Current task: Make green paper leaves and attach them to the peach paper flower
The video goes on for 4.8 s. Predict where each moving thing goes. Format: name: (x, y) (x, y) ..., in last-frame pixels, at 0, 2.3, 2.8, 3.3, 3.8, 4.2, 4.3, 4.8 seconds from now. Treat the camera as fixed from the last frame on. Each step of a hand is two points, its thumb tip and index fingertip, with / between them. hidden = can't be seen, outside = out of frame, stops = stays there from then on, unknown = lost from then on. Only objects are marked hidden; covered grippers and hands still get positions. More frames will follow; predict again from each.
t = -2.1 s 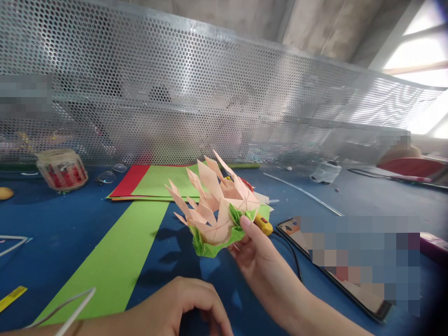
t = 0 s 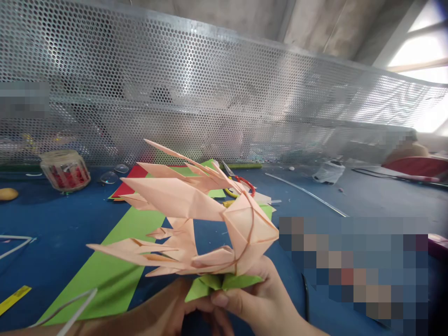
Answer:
peach paper flower with green leaves: (203, 229) (217, 249) (213, 247) (212, 245) (212, 245) (212, 243) (208, 230) (220, 200)
right hand: (208, 298)/(202, 293) outside/(208, 314) outside/(205, 293) outside/(195, 284) outside/(203, 290) outside/(204, 291) (205, 317)/(205, 276) (244, 215)/(234, 224)

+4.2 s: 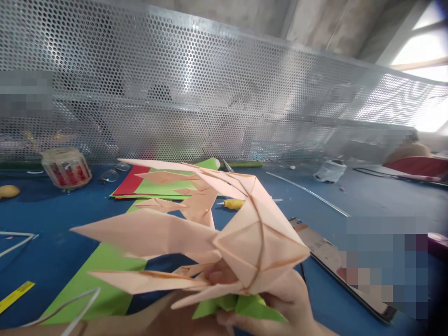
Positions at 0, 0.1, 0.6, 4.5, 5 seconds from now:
peach paper flower with green leaves: (214, 241) (210, 227) (221, 198) (160, 179) (160, 179)
yellow hot glue gun: (234, 203) (234, 203) (234, 203) hidden (235, 194)
right hand: (205, 333)/(208, 287) (209, 313)/(209, 272) (246, 213)/(236, 222) unknown

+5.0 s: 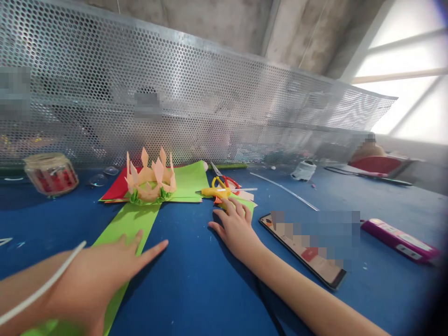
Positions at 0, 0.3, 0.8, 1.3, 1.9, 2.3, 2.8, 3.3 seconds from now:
green paper sheet: (122, 238) (122, 238) (122, 238) (122, 238) (90, 282) (85, 283) (121, 276) (182, 284)
right hand: (212, 219)/(212, 208) (206, 227)/(205, 217) (196, 242)/(191, 233) (195, 246)/(191, 236) outside/(105, 292) outside/(83, 295) (142, 292)/(126, 301) (225, 260)/(230, 272)

